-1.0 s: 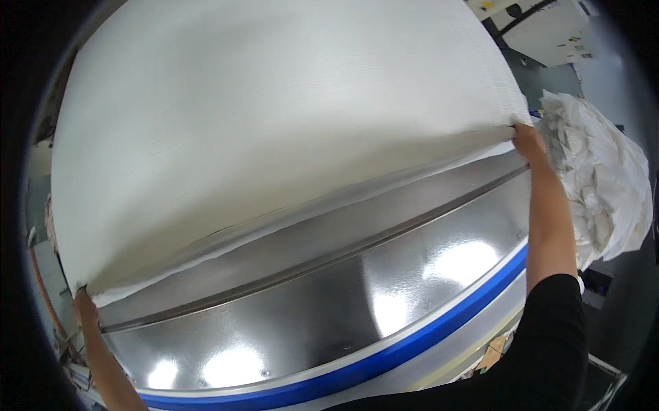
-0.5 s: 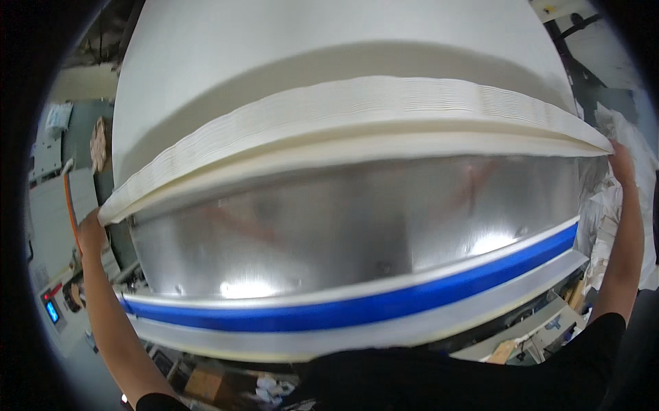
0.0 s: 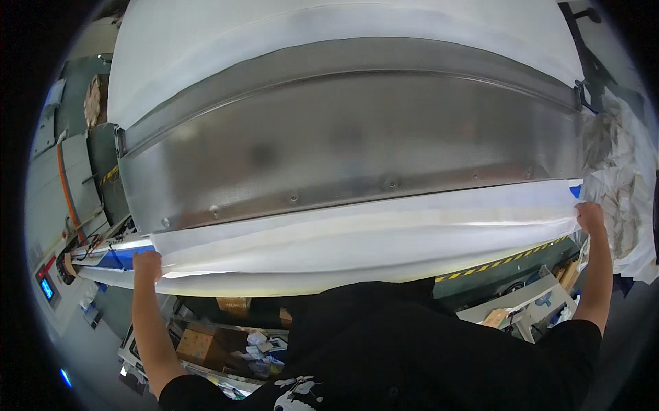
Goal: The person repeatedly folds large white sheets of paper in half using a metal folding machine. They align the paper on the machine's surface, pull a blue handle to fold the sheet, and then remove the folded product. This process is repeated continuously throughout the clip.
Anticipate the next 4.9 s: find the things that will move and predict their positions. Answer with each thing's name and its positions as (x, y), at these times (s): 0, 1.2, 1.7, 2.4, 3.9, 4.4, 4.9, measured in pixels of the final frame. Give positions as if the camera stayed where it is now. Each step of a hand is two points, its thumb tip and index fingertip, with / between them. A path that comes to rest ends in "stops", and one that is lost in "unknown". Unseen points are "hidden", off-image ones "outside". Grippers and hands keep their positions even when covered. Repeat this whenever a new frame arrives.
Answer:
long stack of folded white paper: (360, 238) (350, 241) (223, 268) (79, 255) stops
left hand: (153, 267)/(155, 260) (195, 260)/(188, 250) (309, 276)/(307, 268) (280, 324)/(276, 316) (166, 367)/(163, 364) (151, 357)/(150, 352) (134, 335)/(133, 331)
right hand: (581, 213)/(579, 210) (532, 224)/(530, 219) (437, 227)/(437, 219) (285, 329)/(275, 318) (164, 368)/(156, 370) (156, 359)/(150, 359) (135, 340)/(132, 343)

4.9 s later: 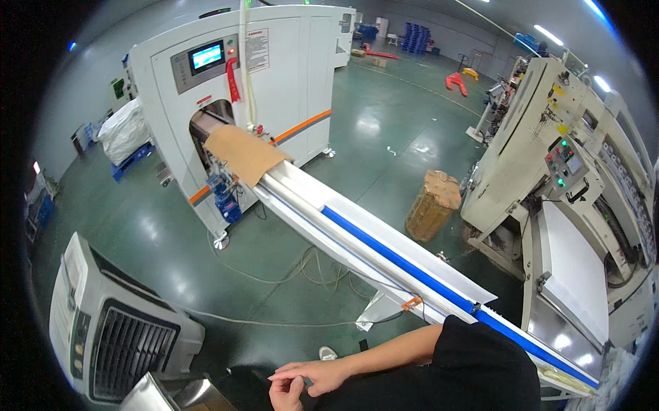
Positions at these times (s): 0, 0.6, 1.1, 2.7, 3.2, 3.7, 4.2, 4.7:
left hand: (296, 379)/(294, 372) (256, 304)/(260, 301) (240, 284)/(247, 285) (288, 331)/(296, 332) (325, 385)/(334, 388) (367, 409)/(377, 410) (392, 397)/(394, 400) (385, 365)/(384, 362)
right hand: (312, 393)/(271, 380) (255, 317)/(243, 284) (232, 295)/(237, 263) (270, 336)/(294, 309) (316, 388)/(348, 372) (354, 408)/(381, 398) (382, 395)/(398, 388) outside

